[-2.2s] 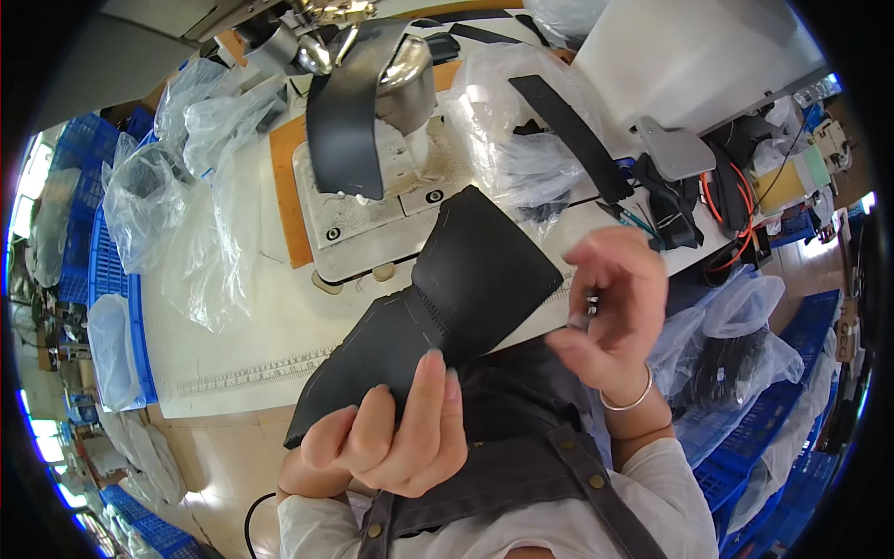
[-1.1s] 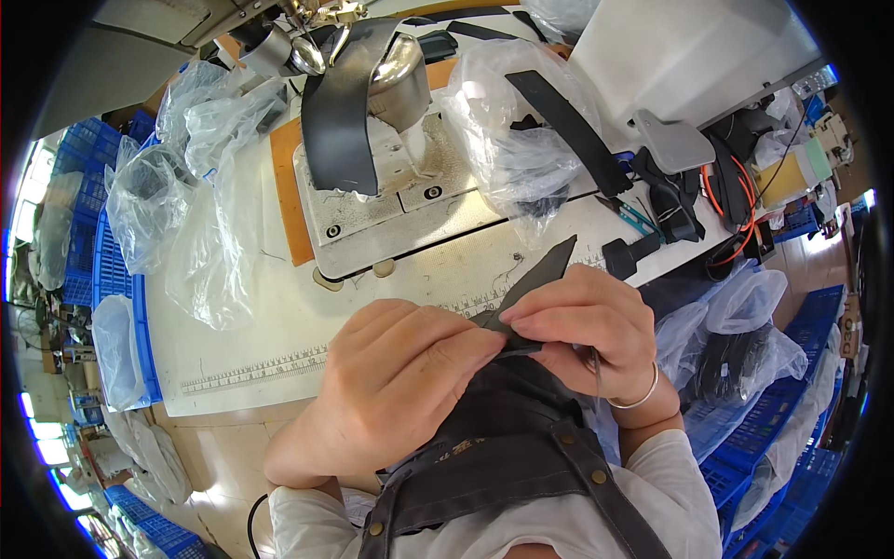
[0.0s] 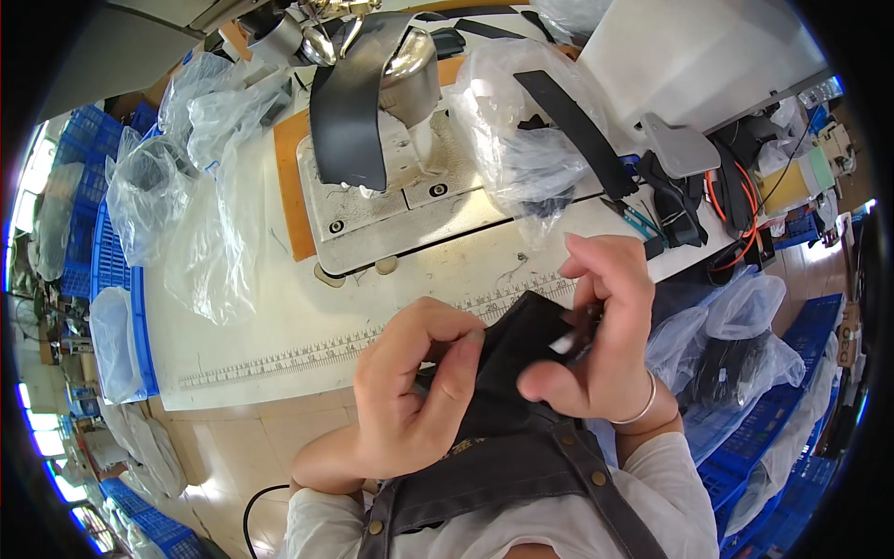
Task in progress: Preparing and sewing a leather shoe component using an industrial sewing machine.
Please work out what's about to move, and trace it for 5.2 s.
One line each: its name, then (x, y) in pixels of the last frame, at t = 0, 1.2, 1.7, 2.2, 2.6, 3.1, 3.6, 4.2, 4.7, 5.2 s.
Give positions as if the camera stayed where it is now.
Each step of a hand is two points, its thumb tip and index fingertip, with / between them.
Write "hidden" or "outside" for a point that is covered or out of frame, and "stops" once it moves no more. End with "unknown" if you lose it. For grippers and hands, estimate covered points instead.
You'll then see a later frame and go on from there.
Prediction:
black stitched leather shoe panel: (506, 349) (494, 349) (490, 362) (494, 364) (494, 367) (494, 358) (490, 379) (473, 384) (499, 370) (506, 337)
metal thread snips: (578, 333) (516, 340) (526, 336) (516, 323) (521, 323) (536, 313) (521, 330) (545, 372) (600, 370) (588, 449)
left hand: (470, 345)/(477, 339) (457, 341)/(462, 328) (447, 343)/(450, 331) (459, 343)/(457, 321) (463, 347)/(468, 328) (464, 343)/(463, 320) (469, 333)/(472, 307) (411, 330)/(413, 332) (374, 315)/(369, 325) (437, 335)/(442, 308)
right hand: (515, 350)/(555, 254) (485, 358)/(502, 313) (495, 348)/(521, 296) (494, 337)/(520, 292) (488, 338)/(511, 287) (506, 327)/(532, 277) (500, 337)/(527, 311) (495, 393)/(494, 355) (536, 383)/(542, 362) (544, 377)/(561, 386)

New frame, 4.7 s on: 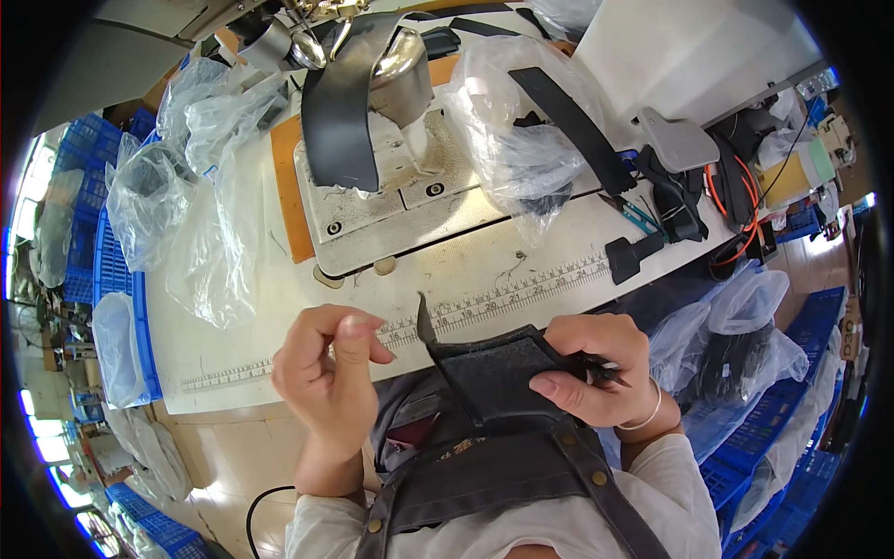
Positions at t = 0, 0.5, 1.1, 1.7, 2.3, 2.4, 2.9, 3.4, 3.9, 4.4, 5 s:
black stitched leather shoe panel: (489, 375) (506, 333) (512, 333) (492, 307) (492, 325) (493, 325) (504, 332) (501, 329) (396, 297) (388, 284) (388, 284)
metal thread snips: (598, 370) (587, 450) (617, 434) (640, 419) (651, 416) (653, 414) (662, 404) (655, 402) (507, 348) (540, 334) (646, 288)
wide curved black leather strip: (337, 103) (337, 103) (337, 103) (337, 103) (337, 103) (337, 103) (337, 103) (337, 103) (337, 103) (412, 201) (494, 329)
left hand: (369, 318)/(364, 328) (433, 337)/(436, 310) (412, 321)/(410, 312) (381, 354)/(391, 356) (394, 364)/(394, 369) (394, 363)/(394, 367) (392, 346)/(381, 354) (382, 340)/(378, 345) (288, 276)/(293, 254) (331, 261)/(347, 259) (394, 317)/(410, 317)
right hand: (533, 384)/(539, 363) (542, 377)/(558, 387) (566, 405)/(591, 399) (614, 367)/(623, 367) (628, 370)/(631, 378) (631, 368)/(634, 377) (623, 362)/(640, 369) (592, 363)/(608, 365) (502, 324)/(481, 303) (528, 311)/(508, 286) (584, 296)/(575, 269)

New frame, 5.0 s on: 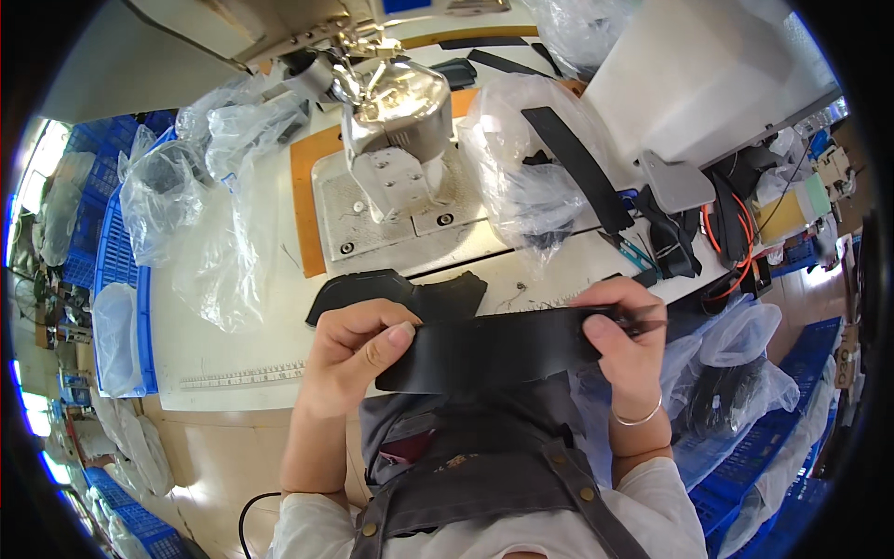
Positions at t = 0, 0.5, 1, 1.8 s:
metal thread snips: (636, 320) (708, 366) (702, 375) (589, 361)
wide curved black leather strip: (496, 351) (562, 376) (593, 386) hidden
left hand: (405, 335)/(419, 335) (470, 334)/(480, 349) (533, 379)/(529, 368) (518, 356)/(509, 347)
right hand: (579, 325)/(572, 300) (674, 360)/(651, 335) (658, 361)/(646, 349) (578, 366)/(576, 368)

